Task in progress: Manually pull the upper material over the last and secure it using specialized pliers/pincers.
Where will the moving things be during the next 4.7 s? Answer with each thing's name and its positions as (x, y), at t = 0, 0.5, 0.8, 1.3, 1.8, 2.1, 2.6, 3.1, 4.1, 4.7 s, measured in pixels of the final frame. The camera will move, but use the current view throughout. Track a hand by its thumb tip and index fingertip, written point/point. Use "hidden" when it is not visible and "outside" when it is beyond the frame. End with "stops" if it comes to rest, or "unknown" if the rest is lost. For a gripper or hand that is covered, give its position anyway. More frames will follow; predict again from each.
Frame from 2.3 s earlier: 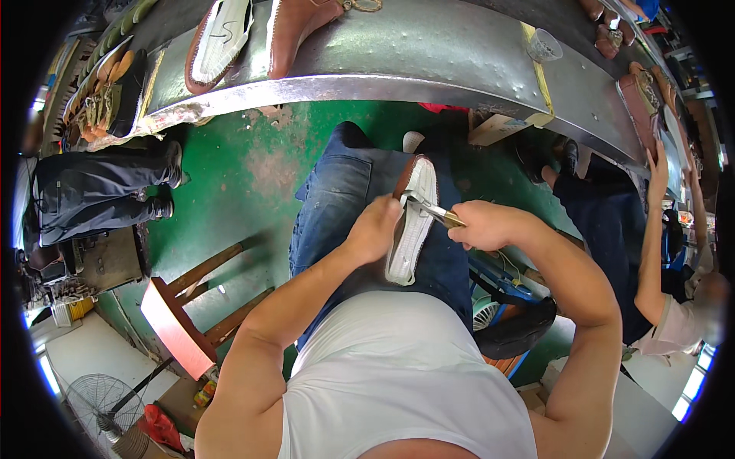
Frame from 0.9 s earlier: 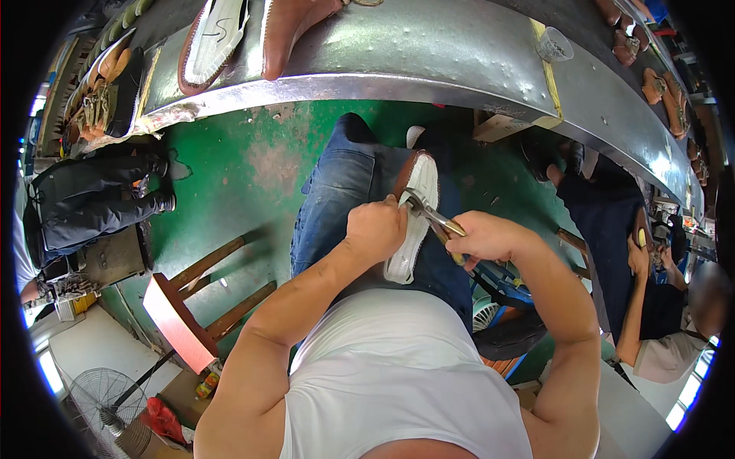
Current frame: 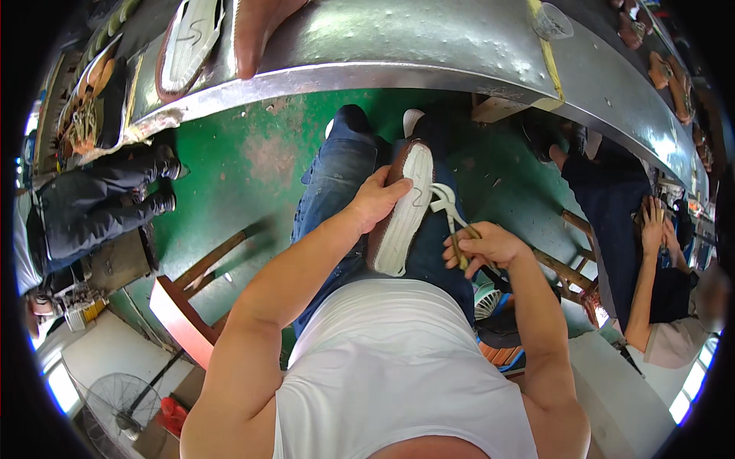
metal lasting pliers: (452, 218) (448, 213) (416, 235) (424, 256) (449, 228) (464, 199) (453, 190) (454, 194) (457, 204) (457, 214)
dark brown shoe on last: (402, 209) (401, 209) (400, 211) (403, 209) (408, 204) (388, 205) outside outside stops
tan shoe on last: hidden hidden hidden hidden hidden hidden outside outside (153, 65) (388, 209)
left hand: (414, 184)/(410, 171) (417, 189)/(404, 176) (415, 190)/(403, 178) (409, 219)/(390, 179) (408, 244)/(378, 197) (373, 225)/(370, 191) outside outside (163, 131)/(185, 86) (422, 179)/(401, 137)
right hand: (454, 234)/(447, 247) (458, 235)/(464, 236) (436, 252)/(438, 238) (443, 272)/(448, 263) (458, 262)/(458, 266) (457, 217)/(453, 226) (456, 205)/(448, 218) (449, 168)/(440, 178) (458, 215)/(445, 228) (448, 243)/(445, 233)

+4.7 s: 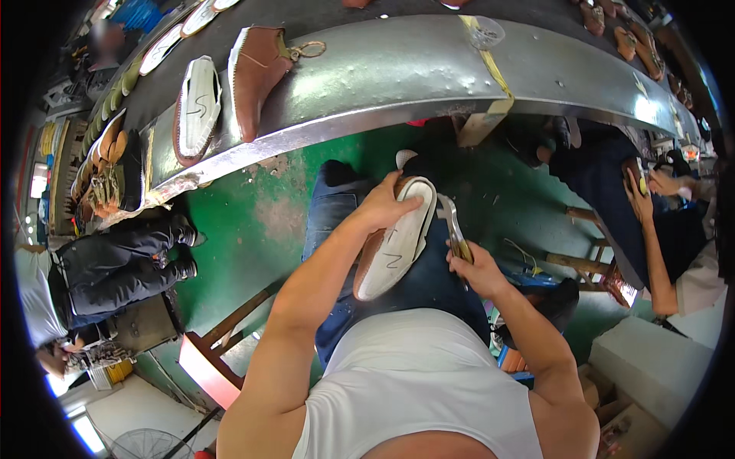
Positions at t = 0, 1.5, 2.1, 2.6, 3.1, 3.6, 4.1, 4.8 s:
metal lasting pliers: (455, 229) (382, 197) (435, 238) (421, 258) (423, 243) (438, 221) (460, 213) (426, 237)
tan shoe on last: (394, 239) (381, 242) (400, 234) (416, 230) (411, 223) (405, 225) (407, 227) (408, 233)
left hand: (417, 204)/(393, 173) (357, 214)/(351, 187) (376, 266)/(371, 221) (394, 272)/(379, 230) (374, 231)/(376, 225) (399, 245)/(399, 215) (390, 284)/(370, 232) (373, 213)/(394, 212)
right hand: (452, 257)/(448, 249) (400, 236)/(405, 227) (426, 252)/(428, 238) (448, 268)/(437, 243) (442, 260)/(436, 237) (447, 240)/(451, 234) (452, 239)/(452, 232) (447, 257)/(439, 230)

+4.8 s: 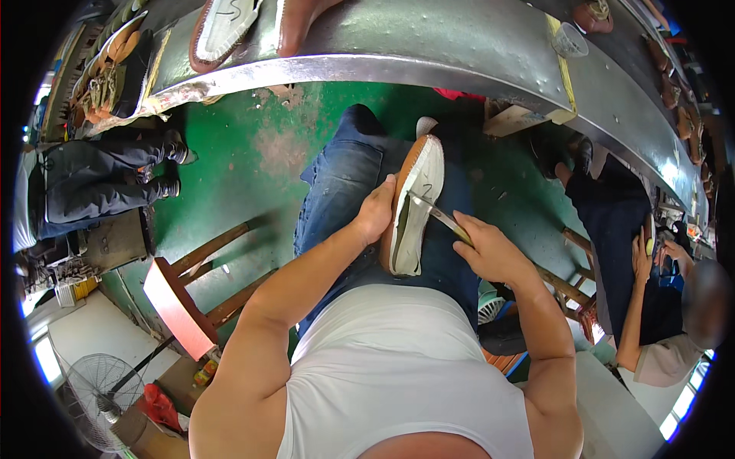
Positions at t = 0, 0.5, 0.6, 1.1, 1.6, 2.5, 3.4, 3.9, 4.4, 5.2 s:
metal lasting pliers: (441, 217) (423, 214) (430, 213) (434, 178) (425, 235) (444, 265) (457, 200) (460, 193) (462, 185) (458, 182)
tan shoe on last: (413, 204) (409, 203) (411, 203) (413, 211) (411, 208) (417, 209) outside outside stops
tan shoe on last: hidden hidden hidden hidden hidden hidden outside outside outside (398, 233)
left hand: (389, 175)/(409, 179) (399, 176)/(408, 172) (406, 175)/(409, 167) (421, 186)/(416, 179) (422, 187)/(421, 183) (411, 243)/(389, 201) outside outside outside (425, 225)/(417, 188)
right hand: (457, 244)/(457, 214) (420, 238)/(423, 242) (425, 236)/(422, 243) (455, 192)/(459, 202) (451, 250)/(448, 227) (460, 282)/(459, 285) (461, 215)/(450, 227) (457, 176)/(445, 182) (465, 190)/(449, 202) (453, 220)/(463, 194)

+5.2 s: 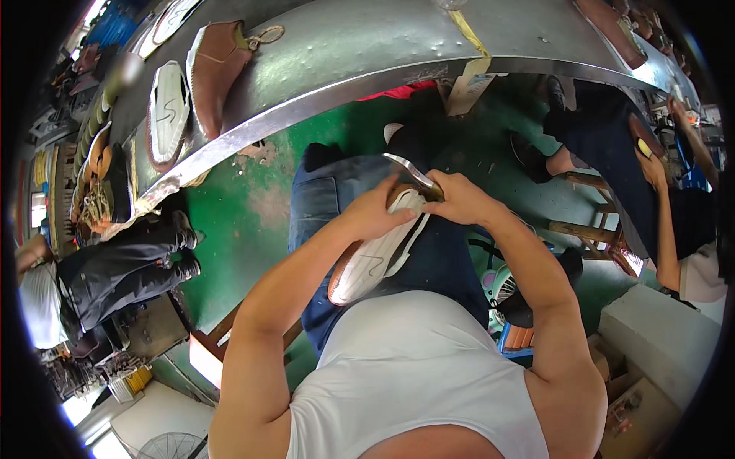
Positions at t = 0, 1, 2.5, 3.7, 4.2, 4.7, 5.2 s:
metal lasting pliers: (418, 177) (384, 215) (445, 192) (405, 227) (407, 210) (399, 171) (460, 180)
tan shoe on last: (377, 244) (349, 228) (351, 215) (389, 211) (382, 201) (377, 204) (341, 197)
left hand: (401, 228)/(386, 196) (346, 200)/(338, 159) (360, 212)/(346, 165) (383, 244)/(374, 204) (353, 198)/(360, 194) (385, 215)/(377, 181) (337, 222)/(312, 178)
right hand: (425, 214)/(428, 186) (396, 237)/(387, 241) (433, 234)/(425, 218) (431, 238)/(427, 217) (423, 228)/(419, 202) (405, 183)/(415, 181) (451, 206)/(448, 195)

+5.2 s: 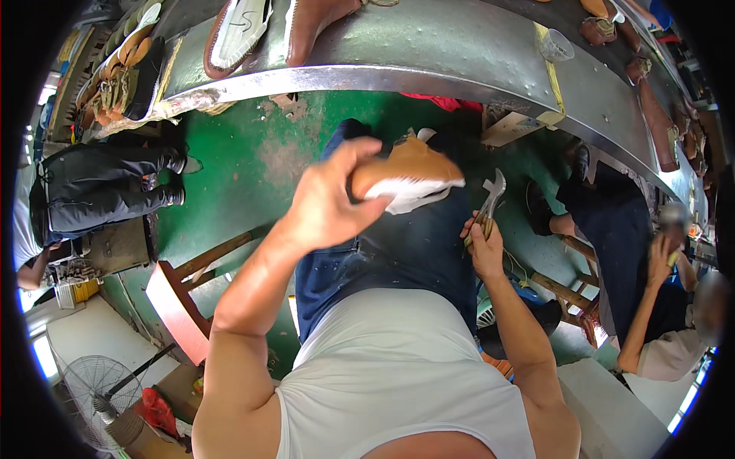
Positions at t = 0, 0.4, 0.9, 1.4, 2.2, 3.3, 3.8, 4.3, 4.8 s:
metal lasting pliers: (489, 204) (455, 230) (429, 208) (437, 219) (461, 175) (436, 261) (460, 244) (454, 235) (466, 226)
tan shoe on last: (407, 178) (413, 215) (410, 214) (416, 210) (414, 214) (418, 215) (418, 212) (443, 69) outside
left hand: (389, 200)/(382, 149) (399, 170)/(414, 186) (397, 184)/(406, 184) (421, 178)/(418, 179) (430, 186)/(423, 185) (421, 217)/(408, 183) (413, 248)/(387, 202) (402, 108)/(400, 56) outside
right hand: (474, 224)/(472, 214) (462, 254)/(462, 229) (438, 232)/(445, 232) (430, 230)/(426, 240) (468, 200)/(468, 207) (450, 278)/(455, 270) (463, 273)/(464, 279) (458, 251)/(450, 258) (470, 240)/(453, 250)

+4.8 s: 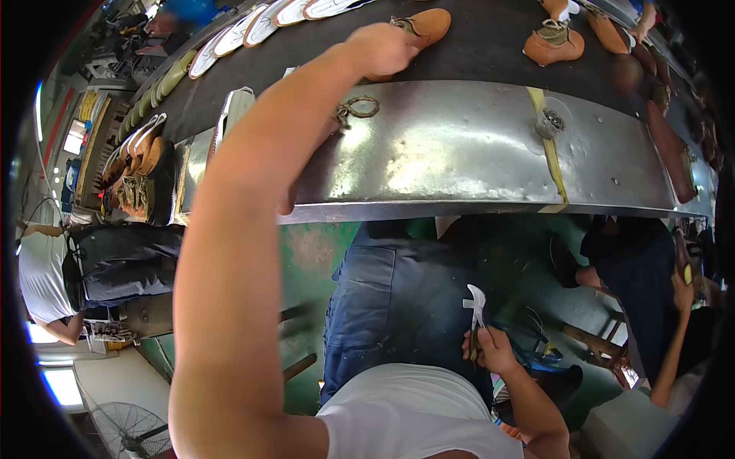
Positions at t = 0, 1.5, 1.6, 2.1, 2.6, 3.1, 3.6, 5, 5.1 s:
metal lasting pliers: (477, 314) (480, 318) (482, 316) (381, 329) (404, 328) (403, 312) (396, 296) (429, 324) (436, 317)
tan shoe on last: (411, 38) (383, 103) (383, 103) (383, 103) (383, 103) (383, 103) (383, 103) hidden hidden
brown ankle boot on last: (293, 189) (405, 306) (406, 306) (399, 326) (383, 319) (388, 321) (394, 316) (429, 295) (429, 292)
left hand: (409, 56)/(405, 44) (438, 276)/(441, 260) (430, 278)/(431, 253) (394, 322)/(389, 279) (358, 302)/(358, 272) (363, 300)/(364, 274) (373, 305)/(365, 274) (391, 291)/(404, 287) (396, 292)/(402, 285)
right hand: (480, 329)/(466, 338) (465, 346)/(469, 336) (459, 348)/(470, 330) (412, 319)/(406, 301) (407, 355)/(404, 348) (410, 330)/(417, 318) (406, 315)/(418, 315) (444, 341)/(448, 329) (449, 333)/(452, 320)

